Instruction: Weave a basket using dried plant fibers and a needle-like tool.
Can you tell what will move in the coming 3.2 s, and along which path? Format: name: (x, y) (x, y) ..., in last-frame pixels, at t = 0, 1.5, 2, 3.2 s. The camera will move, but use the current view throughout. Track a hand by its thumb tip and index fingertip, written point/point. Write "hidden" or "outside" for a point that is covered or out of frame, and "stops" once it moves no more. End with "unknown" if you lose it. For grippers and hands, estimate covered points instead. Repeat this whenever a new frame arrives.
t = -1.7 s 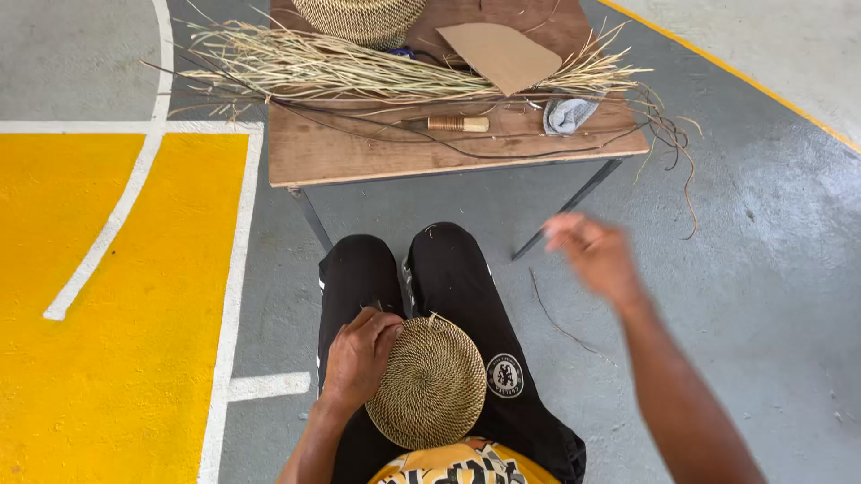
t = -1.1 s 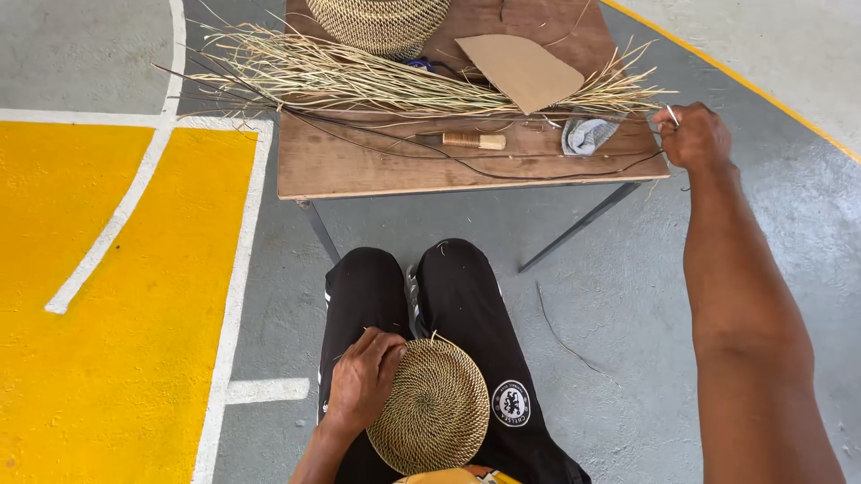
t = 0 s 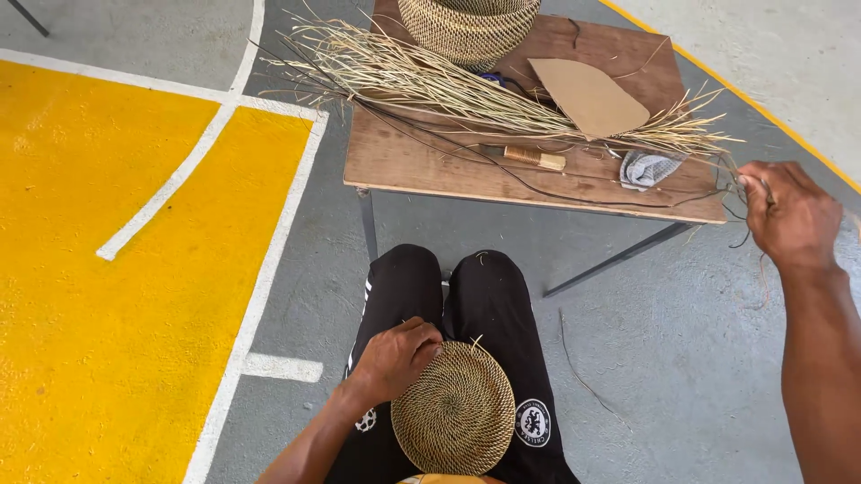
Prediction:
round woven basket base: (452, 407) (467, 395) stops
bundle of pale dried fibers: (484, 104) (484, 104) (484, 104) (515, 116)
blue-handled awl: (768, 195) (711, 220) (753, 142) outside
left hand: (437, 343)/(434, 341) (406, 136)/(404, 129) (393, 134)/(393, 127) (384, 79)/(364, 88)
right hand: (753, 183)/(750, 186) (695, 218)/(689, 211) (750, 157)/(735, 136) (819, 127)/(821, 140)

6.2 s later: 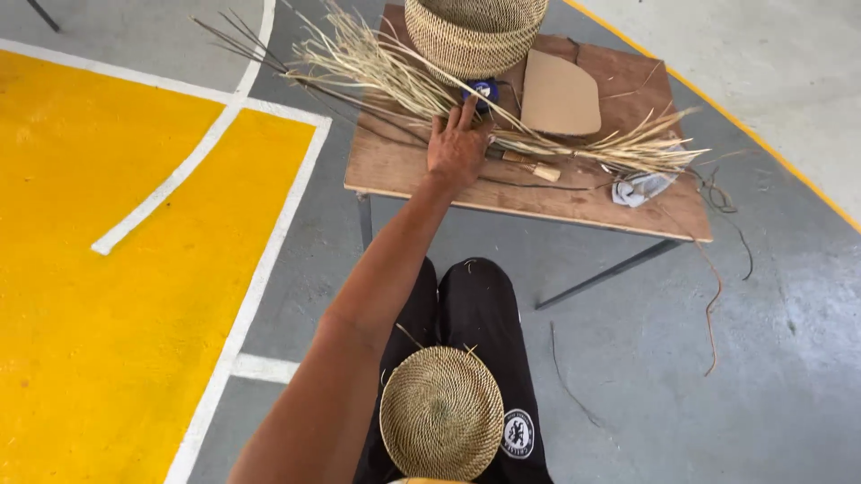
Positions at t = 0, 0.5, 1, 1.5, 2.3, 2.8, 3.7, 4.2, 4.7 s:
bundle of pale dried fibers: (484, 129) (490, 127) (521, 135) stops
single long fiber strand: hidden hidden hidden (393, 241) (317, 304) (366, 361) (362, 388) (343, 406) (368, 419)
blue-handled awl: hidden hidden hidden hidden hidden (636, 381) (551, 370) (561, 369) (547, 389)
left hand: (490, 142)/(490, 119) (490, 142)/(499, 111) (550, 236)/(550, 164) (295, 250)/(336, 270) (194, 332)/(206, 367) (483, 348)/(479, 337) (469, 358)/(468, 353) (453, 370)/(453, 365) (501, 375)/(500, 370)

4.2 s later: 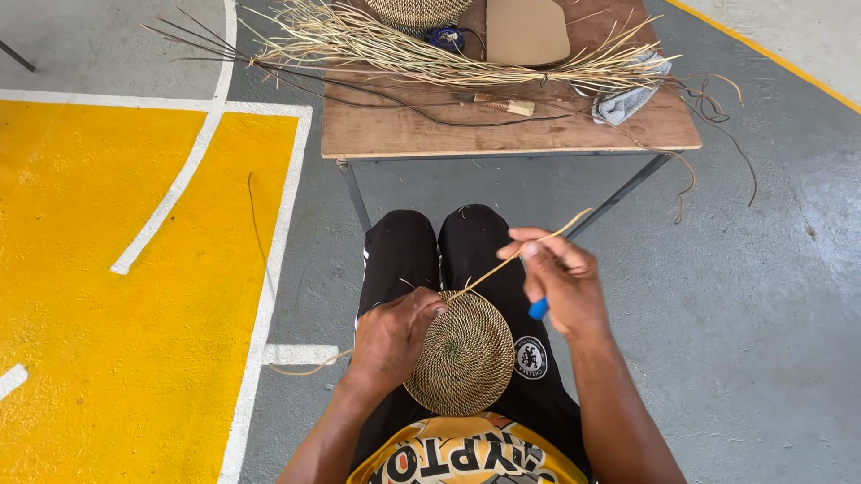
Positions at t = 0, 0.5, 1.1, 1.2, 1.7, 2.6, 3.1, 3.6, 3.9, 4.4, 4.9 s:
single long fiber strand: (343, 355) (368, 363) (362, 336) (360, 336) (348, 362) (344, 375) (360, 356) (361, 369) (445, 312) (456, 309) (443, 305)
blue-handled awl: (545, 288) (533, 308) (524, 320) (528, 323) (521, 314) (515, 307) (509, 317) (522, 300) (502, 311) (503, 308) (510, 305)
left hand: (440, 306)/(441, 303) (484, 300)/(486, 299) (476, 315)/(477, 308) (474, 319)/(475, 310) (458, 328)/(463, 322) (441, 313)/(442, 308) (456, 310)/(453, 301) (450, 317)/(452, 307) (452, 317)/(454, 310) (456, 326)/(458, 321) (437, 320)/(436, 312)
right hand: (528, 249)/(516, 239) (521, 263)/(496, 276) (533, 257)/(507, 289) (538, 260)/(511, 292) (514, 277)/(492, 260) (505, 251)/(485, 237) (496, 266)/(477, 257) (503, 249)/(489, 236) (473, 275)/(460, 260) (481, 267)/(464, 258) (487, 257)/(467, 250)

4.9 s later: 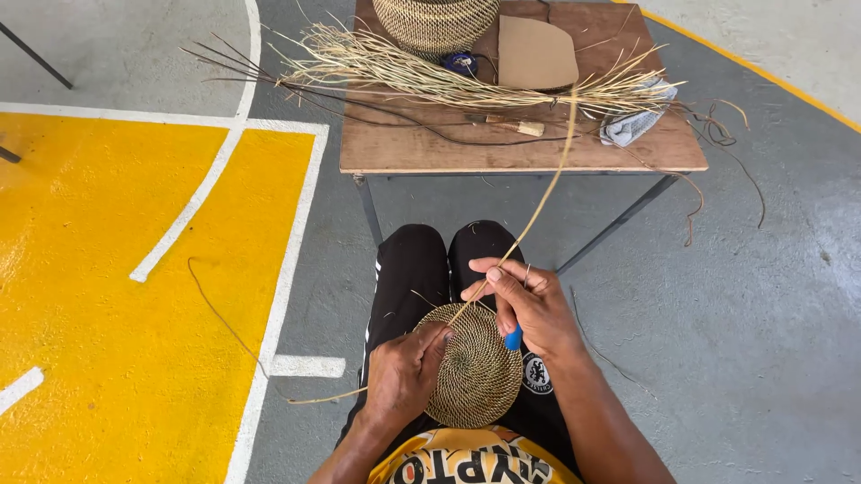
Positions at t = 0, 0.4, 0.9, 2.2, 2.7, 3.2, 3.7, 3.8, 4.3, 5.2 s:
single long fiber strand: (452, 320) (455, 313) (460, 321) (469, 323) (470, 319) (476, 308) (521, 260) (529, 252) (534, 244) (490, 291)
blue-handled awl: (518, 321) (550, 290) (522, 319) (522, 312) (524, 319) (528, 319) (520, 313) (520, 311) (532, 299) (532, 312)
left hand: (446, 334)/(445, 327) (437, 335)/(439, 329) (440, 338)/(442, 327) (441, 353)/(443, 351) (420, 340)/(425, 337) (411, 342)/(416, 340) (423, 347)/(425, 346) (424, 348)/(425, 349) (413, 347)/(419, 350) (414, 337)/(419, 328)
right hand: (495, 274)/(476, 266) (531, 240)/(516, 232) (511, 266)/(492, 262) (517, 263)/(497, 259) (518, 270)/(499, 260) (521, 272)/(501, 268) (503, 274)/(487, 256) (503, 271)/(488, 258) (525, 252)/(511, 239) (521, 264)/(503, 257)

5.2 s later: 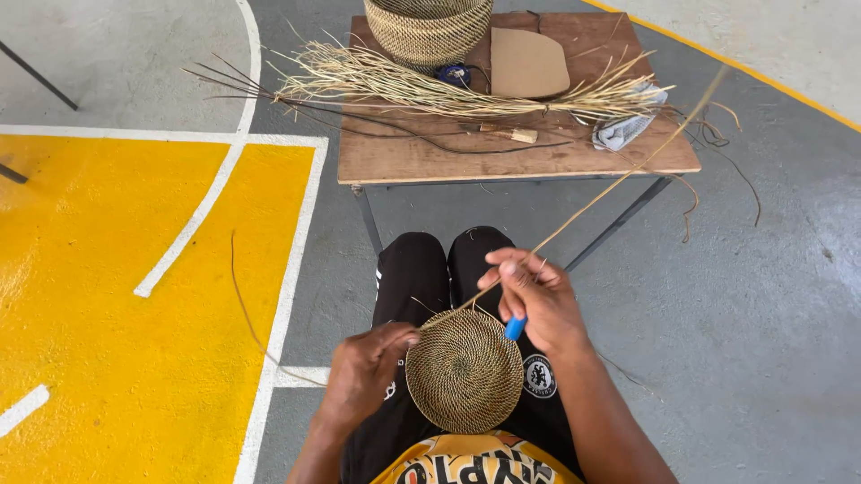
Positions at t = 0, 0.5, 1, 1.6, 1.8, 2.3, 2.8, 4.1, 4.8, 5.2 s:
single long fiber strand: (480, 293) (293, 335) (267, 394) (234, 305) (286, 331) (304, 371) (305, 375) (311, 404) (317, 411) (321, 407)
wooden-handled knife: (500, 132) (500, 132) (500, 132) (500, 132) (500, 132) (500, 132) (496, 130) (528, 305) (509, 300) (513, 298)
blue-handled awl: (522, 312) (567, 291) (532, 328) (549, 332) (542, 327) (546, 153) (524, 140) hidden hidden hidden
left hand: (407, 341)/(412, 333) (207, 378)/(206, 363) (451, 329)/(455, 311) (427, 279)/(430, 272) (452, 275)/(458, 263) (399, 258)/(401, 251) (436, 289)/(438, 283) (448, 276)/(450, 270) (471, 306)/(477, 300) (469, 313)/(474, 306)
right hand: (509, 265)/(492, 258) (567, 243)/(555, 248) (521, 281)/(509, 284) (523, 289)/(512, 290) (521, 275)/(509, 276) (544, 156)/(538, 152) (512, 145)/(521, 127) (537, 309)/(517, 285) (497, 303)/(493, 281) (501, 303)/(504, 277)

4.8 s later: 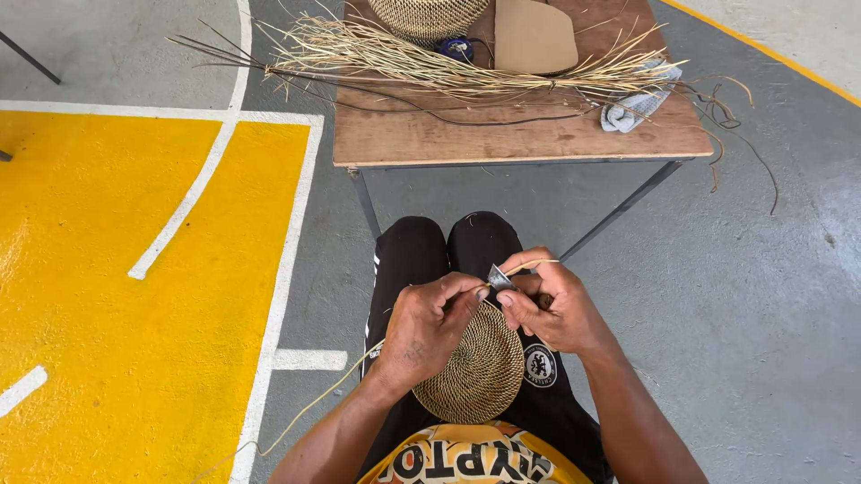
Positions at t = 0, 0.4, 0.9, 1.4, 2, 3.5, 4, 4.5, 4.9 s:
single long fiber strand: (319, 399) (323, 395) (325, 394) (317, 394) (305, 396) (270, 365) (265, 373) (265, 401) (272, 418)
wooden-handled knife: (522, 292) (526, 290) (542, 287) (522, 292) (536, 285) (507, 129) (520, 132) stops
left hand: (479, 295)/(485, 289) (478, 303)/(482, 295) (466, 301)/(473, 294) (462, 292)/(468, 285) (461, 306)/(468, 298) (439, 301)/(442, 294) (436, 291)/(443, 280) (459, 322)/(456, 310) (464, 325)/(458, 318)
right hand: (505, 293)/(502, 269) (509, 293)/(514, 266) (545, 278)/(551, 258) (510, 295)/(514, 253) (520, 288)/(515, 266) (513, 146)/(519, 121) (509, 306)/(515, 302) (487, 323)/(486, 311) (482, 319)/(484, 308)

